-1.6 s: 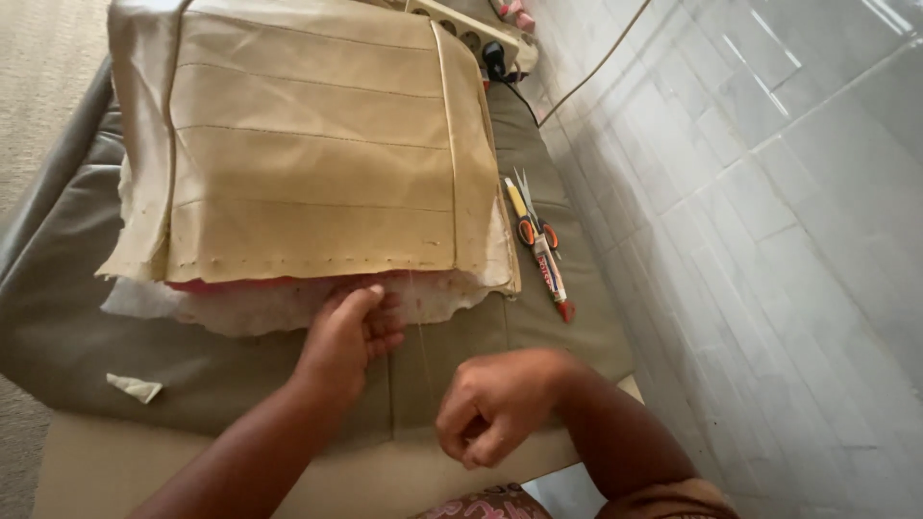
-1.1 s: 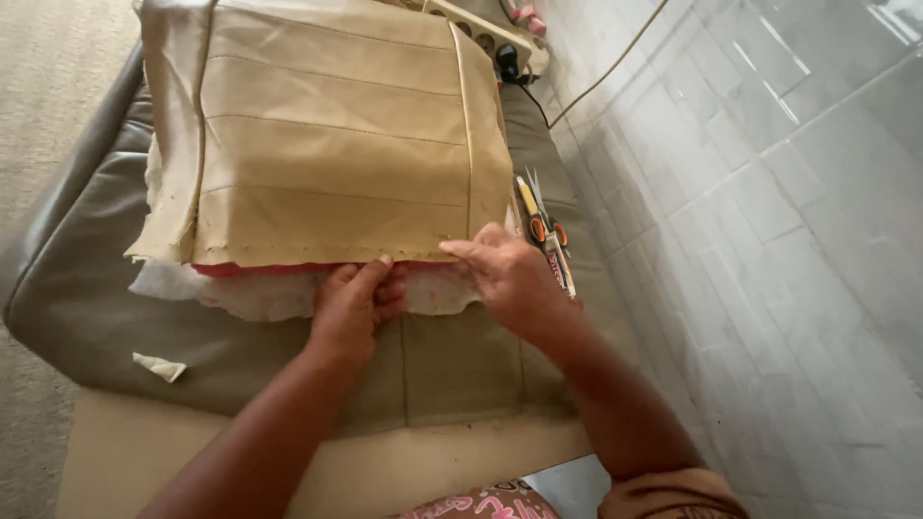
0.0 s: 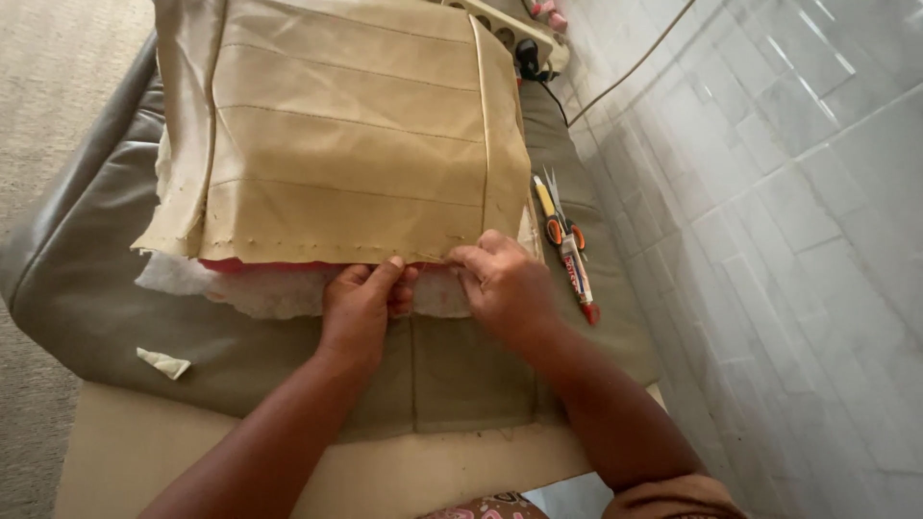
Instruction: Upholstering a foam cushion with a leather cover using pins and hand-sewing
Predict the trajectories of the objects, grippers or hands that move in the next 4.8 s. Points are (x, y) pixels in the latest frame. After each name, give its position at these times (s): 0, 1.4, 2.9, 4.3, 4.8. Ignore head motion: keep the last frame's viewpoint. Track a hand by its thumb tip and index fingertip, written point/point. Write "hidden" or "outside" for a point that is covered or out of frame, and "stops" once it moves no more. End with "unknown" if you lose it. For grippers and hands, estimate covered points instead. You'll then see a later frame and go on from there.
sewing needle with thread: (438, 257) (389, 250) (440, 260) hidden (404, 256)
left hand: (404, 262)/(406, 272) (397, 255)/(404, 268) (414, 306)/(435, 296) (387, 260)/(388, 278) (386, 262)/(387, 285)
right hand: (456, 269)/(451, 263) (438, 255)/(429, 252) (444, 269)/(441, 270) (478, 283)/(461, 284) (431, 271)/(420, 263)

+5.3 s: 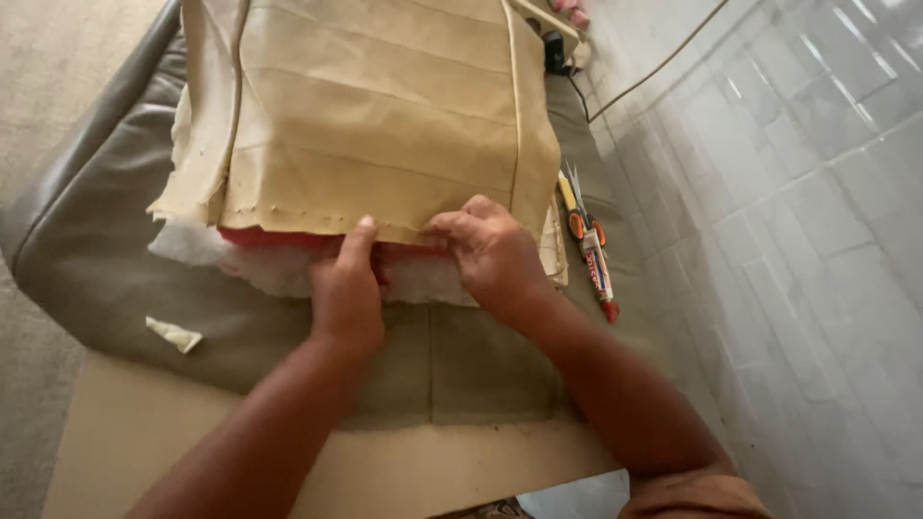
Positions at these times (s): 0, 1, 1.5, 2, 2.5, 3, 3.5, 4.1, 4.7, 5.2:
beige leather cushion cover: (369, 112) (365, 107) (368, 115) (370, 117) (363, 115) (366, 115) (396, 114) stops
sewing needle with thread: (412, 229) (373, 220) hidden hidden hidden hidden hidden (419, 246) (412, 236) (388, 233)
left hand: (372, 226)/(384, 248) (354, 213)/(385, 241) (353, 214)/(373, 233) (358, 212)/(362, 250) (354, 208)/(359, 213) (361, 216)/(366, 221) (393, 228)/(404, 247) (395, 251)/(396, 261) (385, 236)/(394, 252) (382, 240)/(386, 249)
right hand: (443, 232)/(428, 228) (384, 219)/(391, 208) (369, 479)/(354, 484) unknown

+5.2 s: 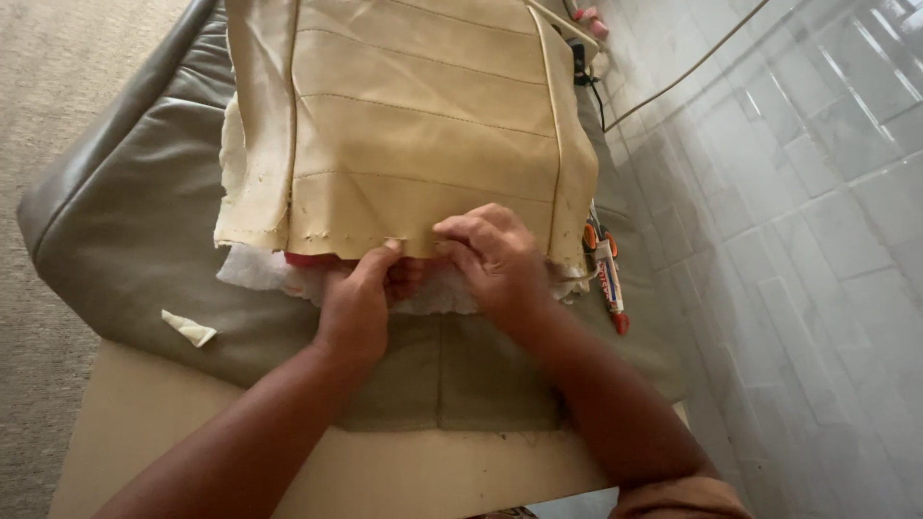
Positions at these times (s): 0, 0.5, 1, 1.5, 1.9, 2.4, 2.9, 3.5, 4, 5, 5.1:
sewing needle with thread: (407, 239) (422, 240) (371, 241) (413, 267) (445, 287) (430, 265) (414, 244) (395, 242) (342, 232) hidden hidden
left hand: (398, 245)/(401, 254) (392, 248)/(401, 254) (366, 227)/(393, 256) (408, 265)/(415, 282) (460, 341)/(471, 347) (379, 249)/(382, 261) (383, 250)/(387, 261) (357, 238)/(370, 250) (348, 237)/(365, 244) (342, 247)/(353, 242) (333, 248)/(350, 245)
right hand: (445, 237)/(436, 229) (453, 243)/(457, 232) (383, 247)/(388, 238) (446, 506)/(434, 505) (451, 304)/(455, 308) (481, 262)/(469, 257) (449, 254)/(439, 251) (436, 246)/(410, 241) (364, 233)/(372, 214) outside/(395, 511) (431, 469)/(387, 444)

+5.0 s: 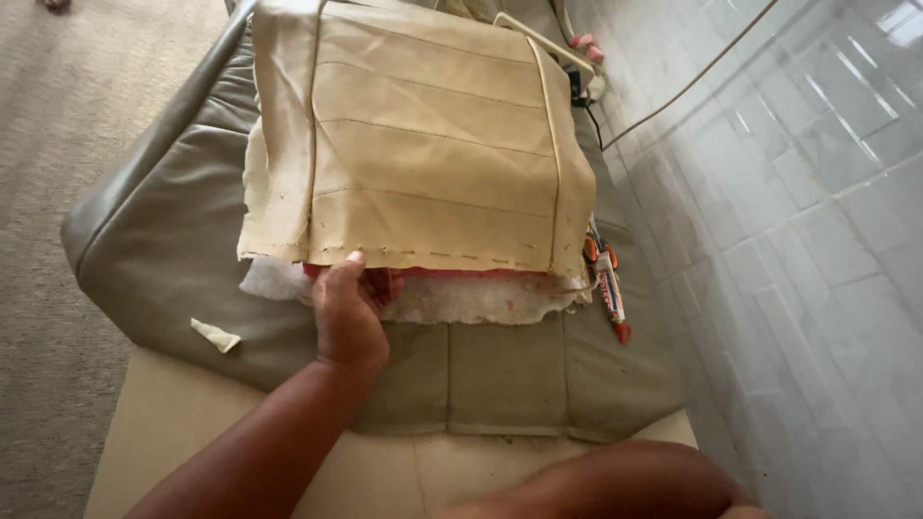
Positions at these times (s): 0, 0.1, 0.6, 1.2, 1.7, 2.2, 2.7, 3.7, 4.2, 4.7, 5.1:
sewing needle with thread: hidden hidden (379, 250) (355, 244) hidden hidden hidden hidden (516, 292) (509, 294) (515, 285)
left hand: (356, 257)/(366, 253) (348, 259)/(363, 257) (351, 249)/(357, 245) (327, 252)/(342, 246) (343, 247)/(362, 255) (343, 238)/(362, 250) (336, 252)/(355, 258) (312, 233)/(333, 231) (408, 266)/(416, 271) stops
right hand: outside/(407, 510) (443, 463)/(400, 443) (412, 263)/(400, 255) (397, 249)/(375, 243) (383, 245)/(371, 238) (372, 238)/(360, 223) (311, 293)/(307, 296) (514, 283)/(515, 266) (506, 311)/(511, 300) (500, 318)/(508, 310) (511, 308)/(513, 298)

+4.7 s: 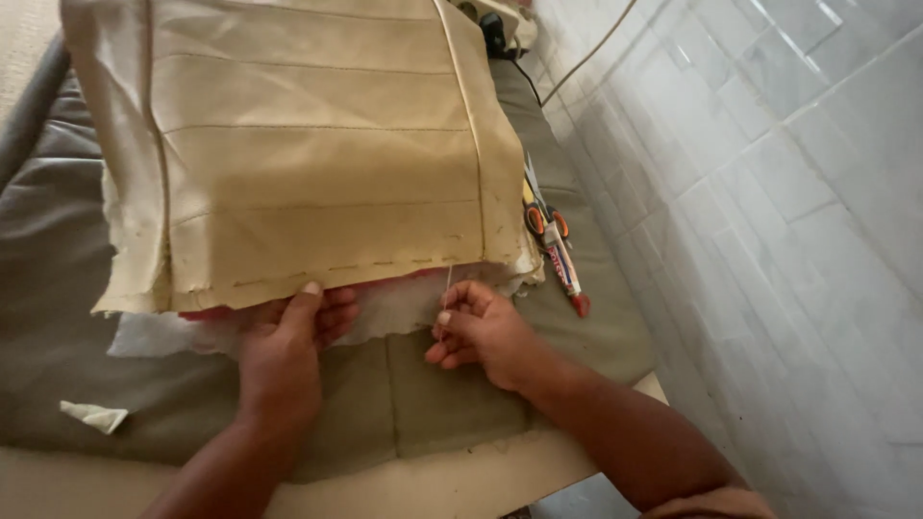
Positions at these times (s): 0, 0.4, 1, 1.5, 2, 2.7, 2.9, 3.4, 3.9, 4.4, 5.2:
beige leather cushion cover: (309, 144) (310, 150) (304, 150) (303, 151) (306, 147) (303, 141) (302, 141) (301, 130) stops
sewing needle with thread: (447, 288) (450, 279) (423, 289) (428, 288) (420, 301) (395, 280) (397, 294) (379, 287) (361, 280) (349, 284) (328, 290)
left hand: (313, 287)/(329, 291) (312, 286)/(326, 292) (316, 285)/(333, 292) (317, 283)/(336, 291) (317, 283)/(334, 291) (339, 278)/(355, 289) (336, 275)/(355, 288) (330, 281)/(348, 291) (339, 279)/(353, 291) (332, 282)/(347, 296) (296, 281)/(309, 290)
right hand: (440, 316)/(449, 305) (448, 305)/(450, 293) (431, 324)/(427, 310) (433, 320)/(430, 307) (433, 333)/(422, 327) (413, 305)/(406, 294) (404, 306)/(397, 296) (411, 341)/(401, 325) (382, 306)/(373, 291) (383, 326)/(356, 312) (352, 312)/(341, 296)

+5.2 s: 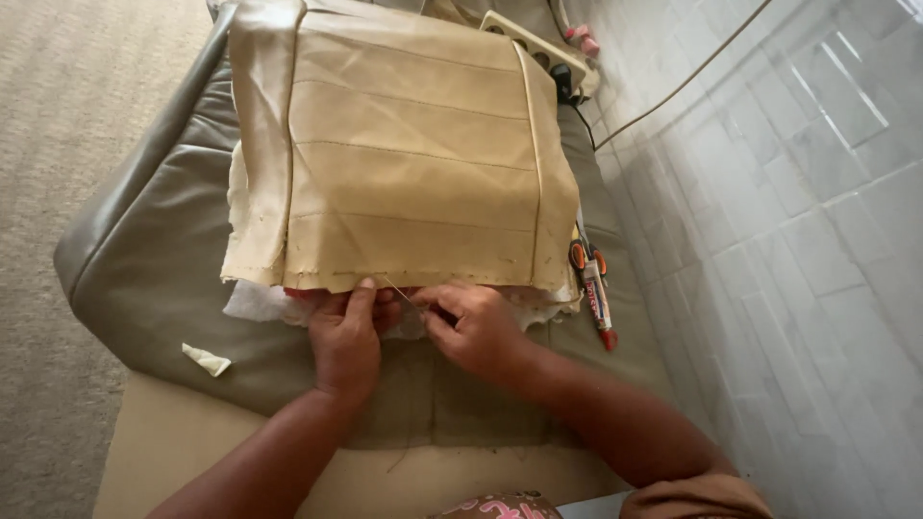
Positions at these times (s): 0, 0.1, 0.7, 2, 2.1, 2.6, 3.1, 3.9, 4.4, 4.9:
beige leather cushion cover: (407, 156) (406, 155) (407, 157) (413, 161) (413, 161) (413, 161) (416, 154) (424, 1) (371, 26) (427, 15)
left hand: (372, 280)/(380, 289) (375, 277)/(381, 284) (363, 283)/(374, 294) (553, 498)/(545, 481) (553, 501)/(549, 476) (479, 398)/(486, 362) (382, 255)/(395, 252) (410, 11)/outside (391, 117)/(380, 81) (318, 124)/(305, 109)
right hand: (419, 314)/(412, 299) (415, 312)/(405, 299) (484, 409)/(474, 420) (583, 411)/(577, 406) (596, 363)/(595, 367) (597, 367)/(585, 356) (557, 268)/(564, 271) (575, 40)/(582, 41) (511, 88)/(522, 77) (547, 103)/(551, 112)

